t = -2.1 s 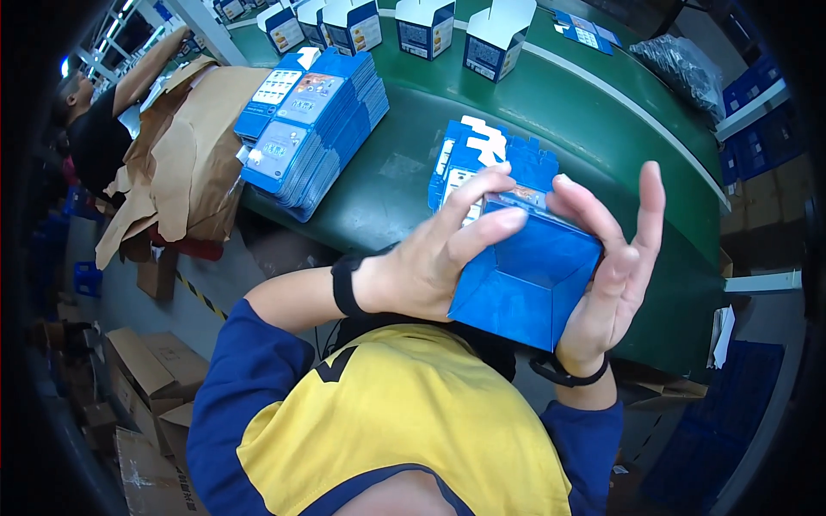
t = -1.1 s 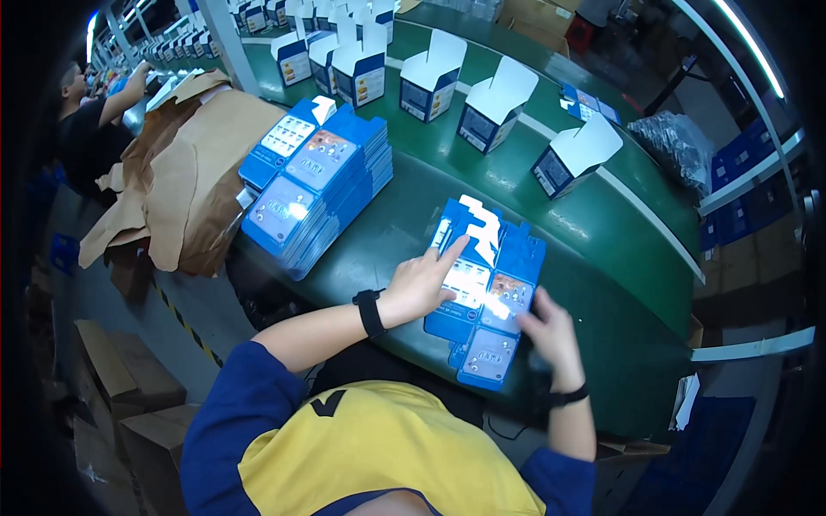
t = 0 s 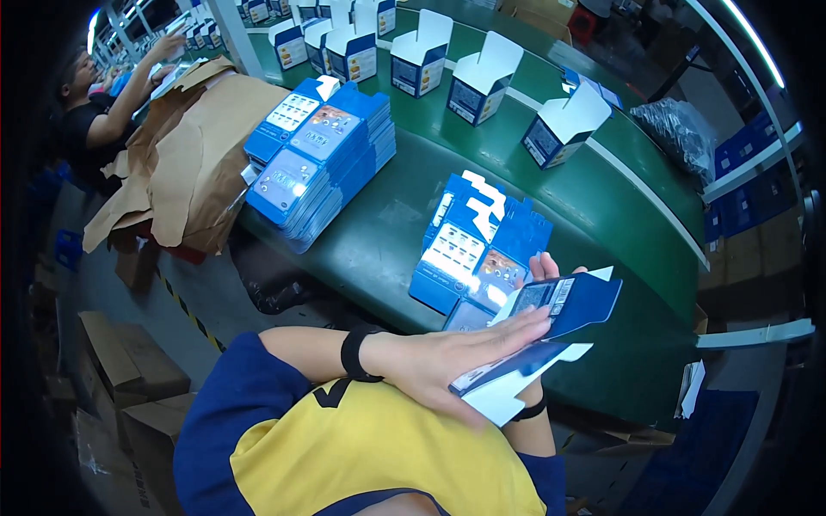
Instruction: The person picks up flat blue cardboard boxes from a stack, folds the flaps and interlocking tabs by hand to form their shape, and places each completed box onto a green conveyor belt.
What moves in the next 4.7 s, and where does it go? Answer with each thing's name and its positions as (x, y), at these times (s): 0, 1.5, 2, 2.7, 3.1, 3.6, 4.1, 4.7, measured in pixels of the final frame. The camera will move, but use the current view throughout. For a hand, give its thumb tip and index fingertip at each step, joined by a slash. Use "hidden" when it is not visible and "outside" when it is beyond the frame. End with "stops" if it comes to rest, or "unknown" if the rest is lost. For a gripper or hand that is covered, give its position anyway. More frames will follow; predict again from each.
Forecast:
blue cardboard box: (539, 338) (558, 295) (531, 320) (556, 241) (585, 149) stops
blue cardboard box: (480, 255) (480, 255) (480, 255) (480, 255) (480, 255) (505, 295) (527, 271) (535, 306)
left hand: (488, 412)/(541, 332) (475, 359)/(503, 327) (472, 367)/(530, 294) (491, 256)/(539, 243) (449, 267)/(455, 211) (486, 259)/(477, 218) (487, 250)/(468, 200) (464, 365)/(513, 297)
right hand: (501, 306)/(573, 265) (499, 351)/(552, 281) (476, 335)/(506, 279) (573, 269)/(545, 227) (564, 173)/(603, 164) (490, 340)/(502, 315) (512, 322)/(612, 296) (514, 362)/(632, 306)

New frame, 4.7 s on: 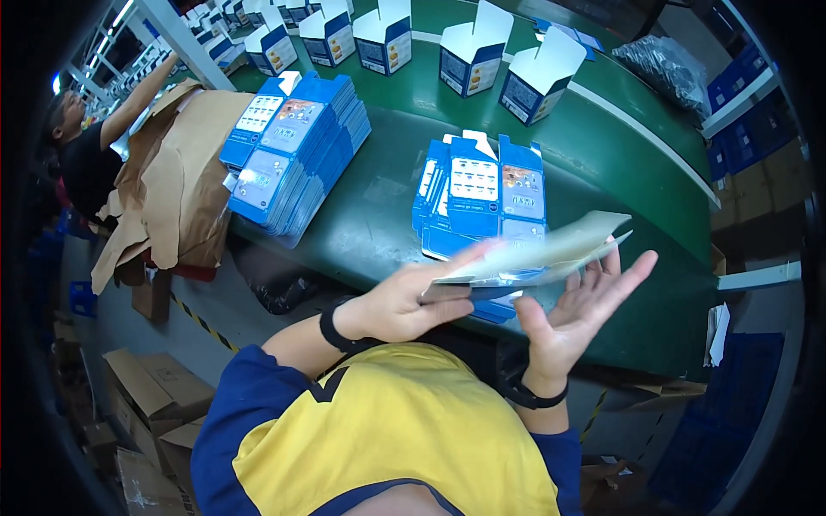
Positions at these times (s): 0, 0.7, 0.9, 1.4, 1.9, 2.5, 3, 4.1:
blue cardboard box: (523, 262) (512, 297) (494, 293) (481, 296) (487, 303) (526, 223) (580, 97) (546, 77)
blue cardboard box: (497, 196) (497, 196) (497, 196) (497, 196) (497, 196) (497, 196) (497, 196) (555, 284)
left hand: (464, 336)/(502, 255) (474, 319)/(501, 295) (478, 318)/(495, 292) (473, 336)/(501, 272) (484, 334)/(525, 247) (485, 274)/(523, 306) (468, 201)/(449, 147) (474, 430)/(543, 287)
right hand: (505, 328)/(637, 248) (517, 299)/(592, 210) (552, 297)/(583, 211) (491, 293)/(525, 224) (501, 299)/(513, 226) (583, 229)/(542, 179) (571, 141)/(613, 116) (500, 336)/(595, 217)

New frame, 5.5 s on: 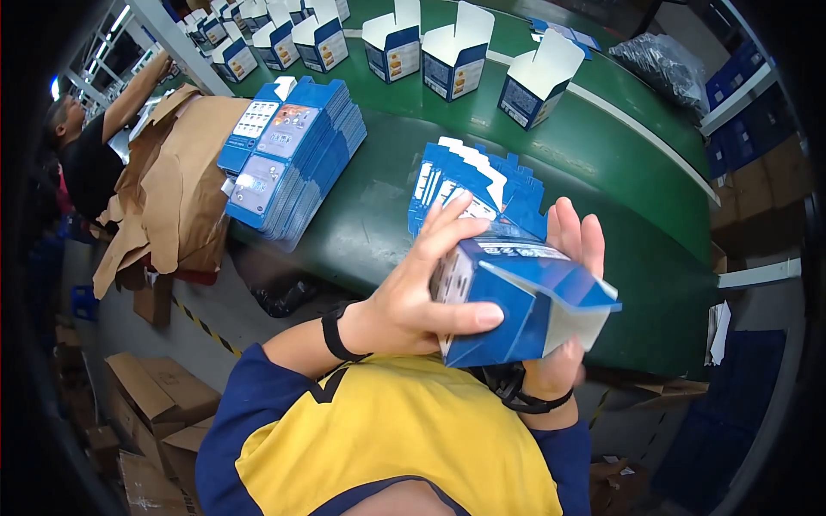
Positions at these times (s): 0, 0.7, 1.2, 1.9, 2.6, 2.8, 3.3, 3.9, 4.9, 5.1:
blue cardboard box: (516, 299) (473, 281) (477, 293) (546, 162) (508, 51) stops
blue cardboard box: (488, 209) (488, 209) (488, 209) (488, 209) (488, 209) (484, 229) (457, 239) (505, 320) (442, 292) (461, 281)
left hand: (477, 320)/(505, 290) (471, 331)/(504, 291) (466, 351)/(506, 242) (464, 204)/(502, 151) (447, 258)/(441, 194) (444, 246)/(448, 185) (454, 195)/(448, 174) (485, 326)/(520, 242) (472, 313)/(492, 293) (478, 312)/(501, 287)
right hand: (537, 317)/(582, 219) (482, 297)/(507, 231) (496, 296)/(508, 209) (564, 191)/(571, 148) (550, 152)/(567, 125) (528, 262)/(557, 234) (464, 309)/(511, 252) (513, 290)/(598, 214) (529, 311)/(550, 228) (510, 306)/(536, 237)

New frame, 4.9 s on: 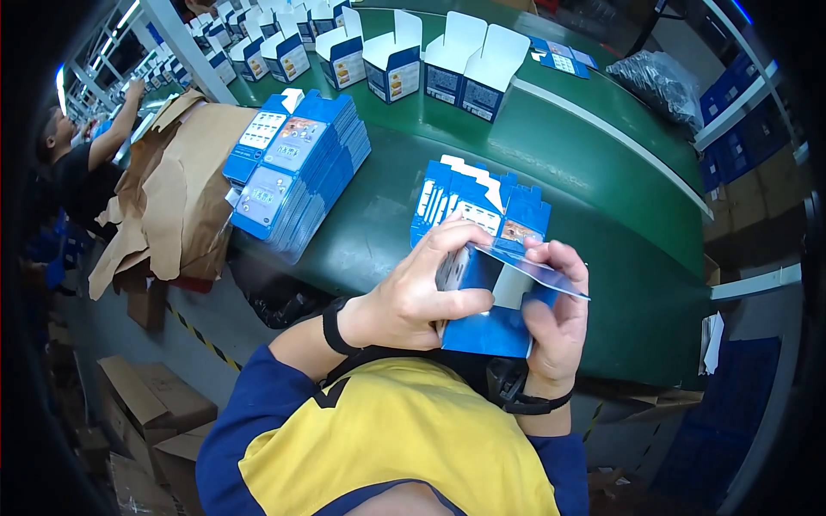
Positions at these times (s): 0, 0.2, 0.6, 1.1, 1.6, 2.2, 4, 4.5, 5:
blue cardboard box: (497, 297) (494, 293) (498, 289) (493, 288) (505, 317) (538, 94) (509, 78) stops
blue cardboard box: (497, 217) (497, 217) (497, 217) (497, 217) (497, 217) (497, 217) (494, 307) (503, 288) (482, 282)
left hand: (475, 325)/(496, 306) (481, 323)/(505, 300) (472, 315)/(528, 297) (485, 325)/(526, 256) (471, 353)/(517, 228) (447, 207)/(451, 143) (464, 310)/(476, 218) (475, 321)/(508, 297) (483, 332)/(512, 279)
right hand: (532, 322)/(551, 244) (514, 317)/(537, 252) (503, 314)/(519, 255) (485, 291)/(508, 232) (610, 310)/(580, 216) (534, 137)/(578, 95) (485, 380)/(577, 237) (523, 308)/(578, 228) (491, 321)/(532, 252)

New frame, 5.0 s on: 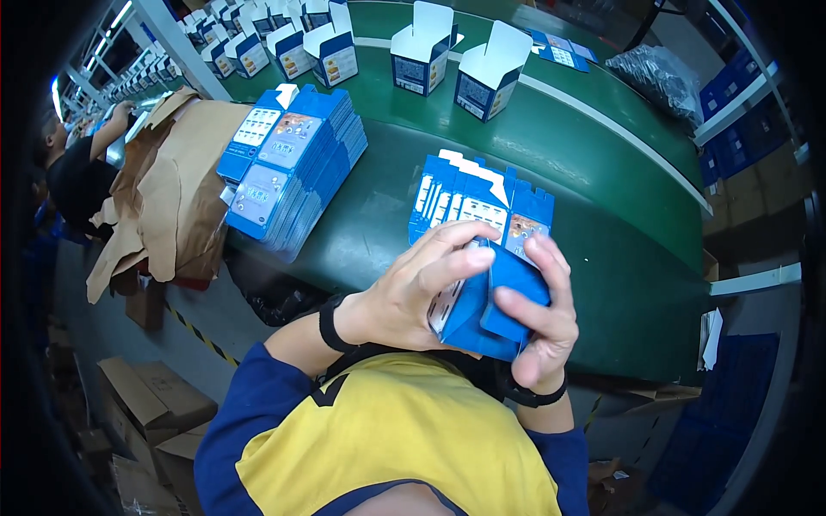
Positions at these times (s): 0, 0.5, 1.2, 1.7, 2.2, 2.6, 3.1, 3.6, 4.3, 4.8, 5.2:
blue cardboard box: (488, 299) (464, 295) (507, 271) (562, 103) (503, 79) stops
blue cardboard box: (503, 213) (503, 213) (503, 213) (503, 213) (515, 240) (496, 258) (537, 320) (501, 350) (497, 331) (470, 330) (496, 344)
left hand: (483, 332)/(514, 282) (468, 330)/(520, 300) (466, 342)/(510, 334) (450, 242)/(443, 179) (473, 217)/(452, 191) (452, 209)/(442, 173) (464, 356)/(499, 265) (452, 308)/(456, 239) (467, 347)/(505, 326) (476, 355)/(512, 307) (478, 365)/(512, 263)
right hand: (492, 323)/(534, 254) (482, 306)/(497, 247) (563, 249)/(525, 203) (551, 137)/(595, 115) (535, 262)/(555, 240) (445, 336)/(479, 278) (475, 346)/(596, 236) (481, 417)/(532, 271) (506, 319)/(550, 248) (471, 315)/(496, 250) (539, 302)/(537, 228)

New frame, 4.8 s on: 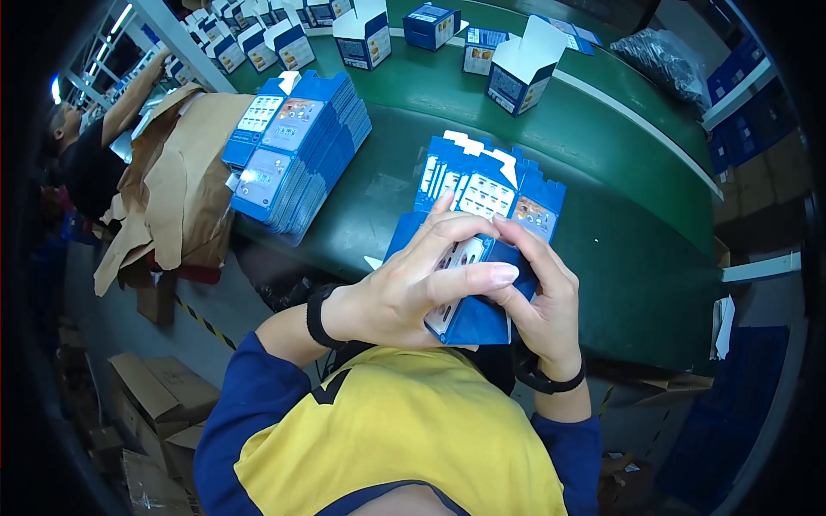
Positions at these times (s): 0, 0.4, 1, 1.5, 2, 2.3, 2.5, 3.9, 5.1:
blue cardboard box: (431, 26) (431, 26) (431, 26) (431, 26) (431, 26) (431, 26) (431, 26) (431, 31) (397, 28)
blue cardboard box: (483, 50) (483, 50) (483, 50) (474, 43) (491, 13) (442, 13) (460, 24) (461, 36) (461, 36)
blue cardboard box: (467, 284) (495, 296) (578, 189) (570, 86) (562, 70) (543, 68) stops
blue cardboard box: (510, 201) (510, 201) (510, 201) (510, 201) (510, 201) (510, 201) (510, 201) (510, 201) (464, 267)
left hand: (482, 333)/(518, 275) (485, 343)/(517, 229) (537, 236)/(571, 309) (470, 37)/(478, 26) (483, 43)/(472, 44) (470, 46)/(456, 62) (501, 58)/(482, 77) (448, 74)/(388, 43) (452, 242)/(436, 182)
right hand: (477, 291)/(501, 222) (546, 272)/(543, 198) (620, 190)/(583, 158) (555, 125)/(612, 95) (550, 119)/(605, 87) (540, 124)/(586, 76) (550, 119)/(591, 71) (602, 267)/(614, 246) (443, 331)/(477, 267)

